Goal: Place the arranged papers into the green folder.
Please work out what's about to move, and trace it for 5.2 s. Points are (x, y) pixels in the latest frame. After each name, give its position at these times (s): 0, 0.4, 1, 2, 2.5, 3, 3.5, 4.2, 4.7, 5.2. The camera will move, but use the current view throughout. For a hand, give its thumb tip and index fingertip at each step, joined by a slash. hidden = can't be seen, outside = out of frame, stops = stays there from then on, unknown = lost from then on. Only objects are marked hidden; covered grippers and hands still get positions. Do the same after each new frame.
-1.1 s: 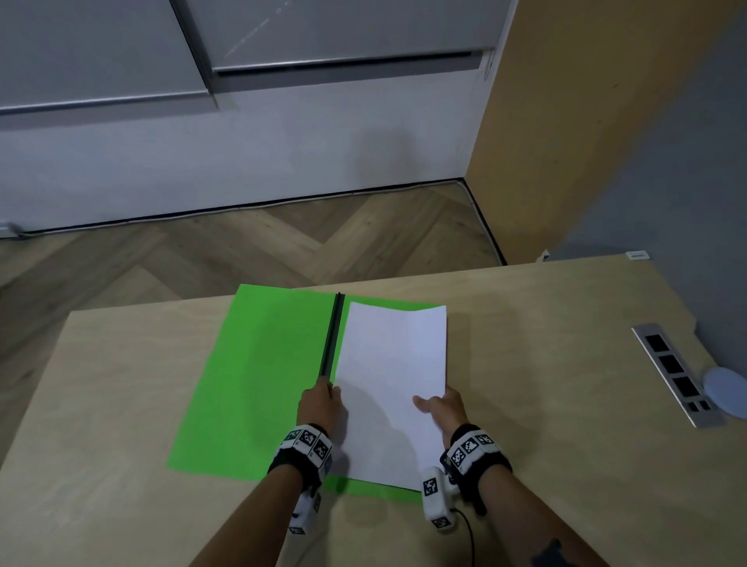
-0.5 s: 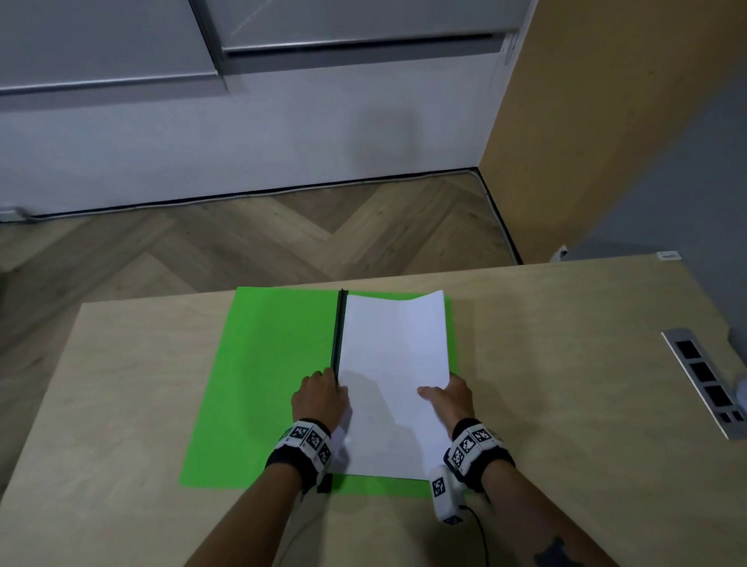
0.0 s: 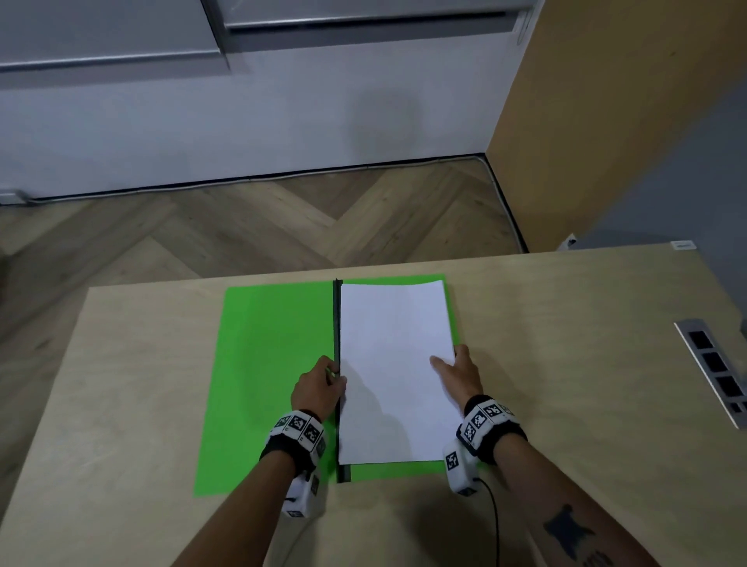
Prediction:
stack of white papers: (396, 367) (398, 365) (399, 362) (399, 360) (397, 364) (394, 373) (385, 389) (395, 393) (403, 485) hidden
green folder with black spine: (337, 374) (341, 374) (343, 374) (343, 373) (341, 378) (329, 387) (304, 432) (340, 409) (345, 400) (347, 404)
left hand: (343, 376)/(336, 372) (342, 373)/(338, 376) (345, 373)/(336, 375) (303, 371)/(292, 369) (249, 384)/(221, 405) (214, 375)/(191, 362) (233, 441)/(235, 386) (353, 482)/(373, 417) (405, 481)/(405, 427) (340, 447)/(342, 393)
right hand: (432, 357)/(451, 351) (440, 354)/(452, 345) (440, 348)/(455, 339) (438, 346)/(453, 339) (436, 355)/(453, 356) (432, 372)/(452, 373) (424, 388)/(447, 386) (402, 383)/(417, 377) (403, 391)/(395, 382) (395, 399)/(404, 372)

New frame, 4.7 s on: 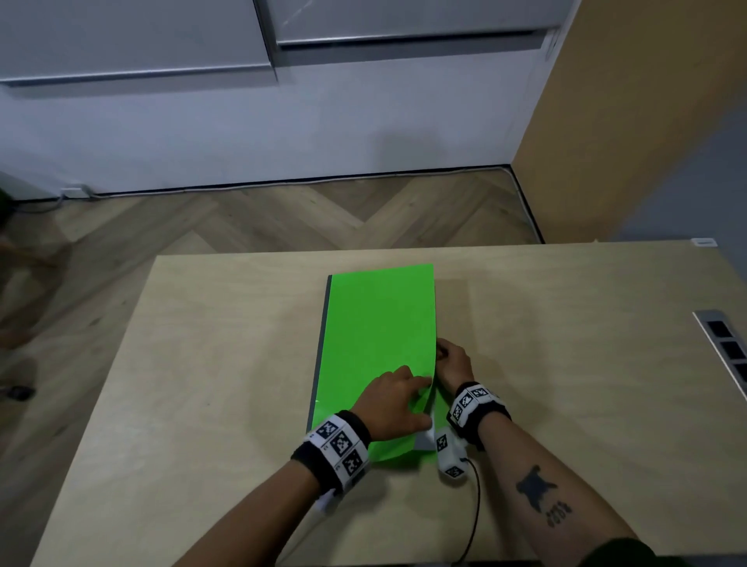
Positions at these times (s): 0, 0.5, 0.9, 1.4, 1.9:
left hand: (429, 418)/(430, 376) (369, 399)/(372, 354) (375, 394)/(355, 339) (373, 390)/(353, 336) (372, 388)/(353, 336)
right hand: (428, 356)/(420, 349) (420, 363)/(428, 342) (419, 351)/(437, 319) (397, 360)/(417, 323) (397, 362)/(418, 324)

